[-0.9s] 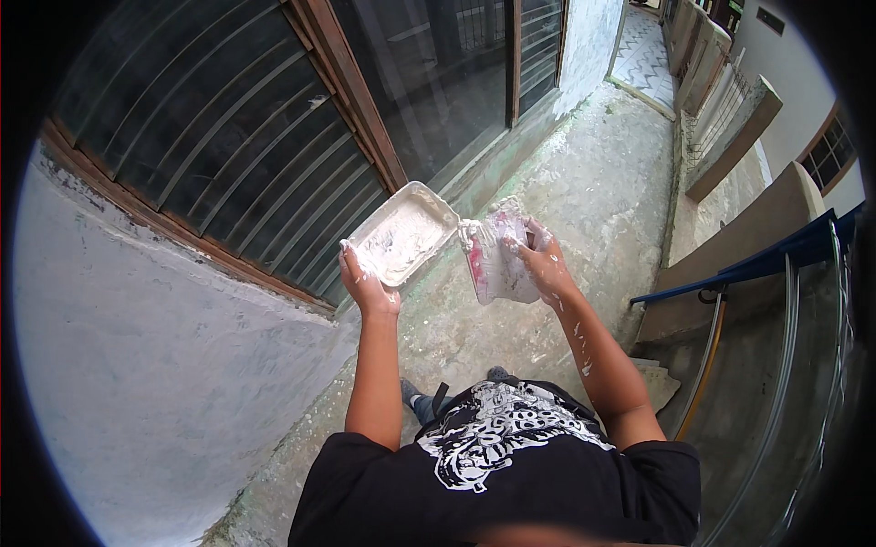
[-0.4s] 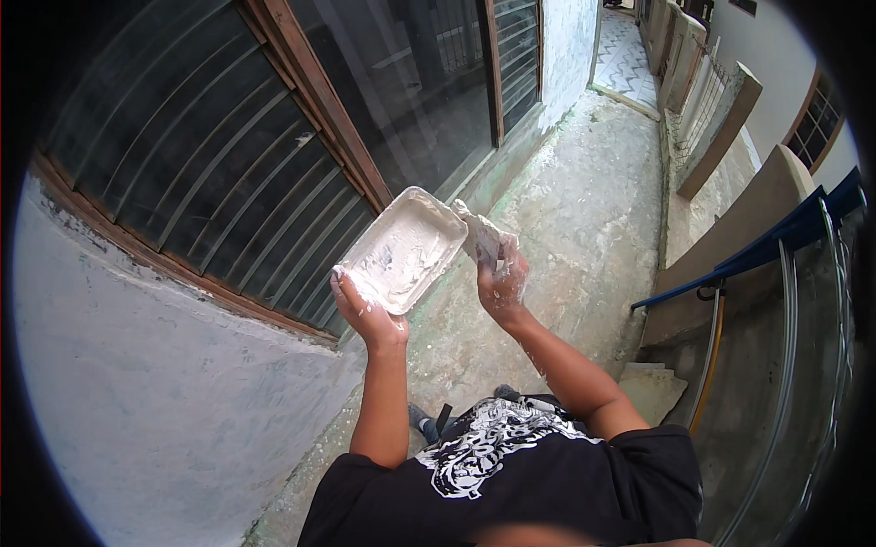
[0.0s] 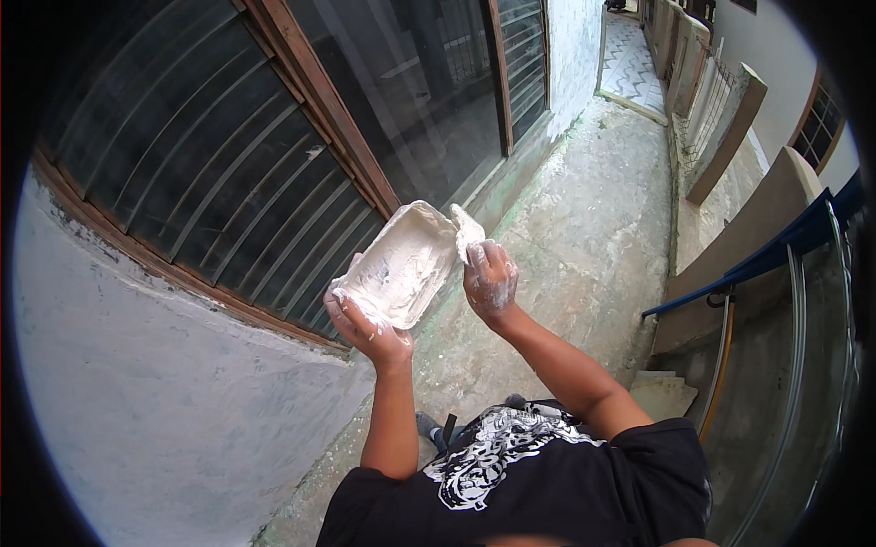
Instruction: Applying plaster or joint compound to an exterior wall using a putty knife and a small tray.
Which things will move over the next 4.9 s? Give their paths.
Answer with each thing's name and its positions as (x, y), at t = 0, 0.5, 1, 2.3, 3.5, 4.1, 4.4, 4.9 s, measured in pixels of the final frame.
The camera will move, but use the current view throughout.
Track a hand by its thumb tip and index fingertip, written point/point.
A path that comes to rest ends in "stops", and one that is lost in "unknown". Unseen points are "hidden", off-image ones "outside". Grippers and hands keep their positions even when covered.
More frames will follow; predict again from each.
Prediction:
white plastic plaster tray: (401, 265) (388, 266) (383, 302) (383, 349) (400, 360) (397, 361) (402, 361) (405, 356)
plaster-covered red putty scraper: (469, 235) (505, 245) (492, 280) (441, 335) (439, 303) (439, 321) (426, 324) (448, 317)
left hand: (342, 294)/(337, 277) (334, 299)/(336, 286) (327, 321)/(338, 306) (364, 350)/(376, 345) (382, 360)/(391, 356) (381, 362)/(390, 357) (384, 360)/(394, 356) (386, 356)/(395, 352)
right hand: (472, 259)/(472, 250) (516, 251)/(516, 233) (498, 267)/(492, 250) (443, 338)/(443, 339) (438, 312)/(439, 307) (439, 323)/(441, 321) (428, 330)/(431, 325) (449, 316)/(452, 315)

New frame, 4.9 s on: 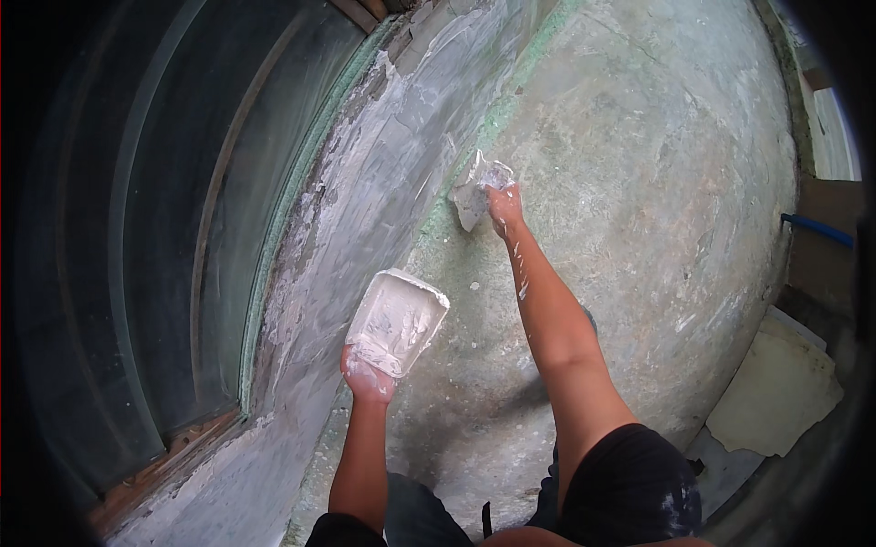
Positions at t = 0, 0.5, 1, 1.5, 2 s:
white plastic plaster tray: (397, 323) (393, 334) (357, 379) (378, 356) (380, 362)
plaster-covered red putty scraper: (478, 189) (438, 203) (441, 237) (415, 255) (452, 183)
left hand: (350, 338)/(371, 315) (343, 354)/(362, 329) (323, 394)/(339, 372) (334, 375)/(352, 352) (333, 380)/(351, 357)
right hand: (482, 188)/(485, 183) (437, 223)/(439, 214) (442, 248)/(447, 241) (429, 271)/(419, 252) (456, 199)/(451, 186)

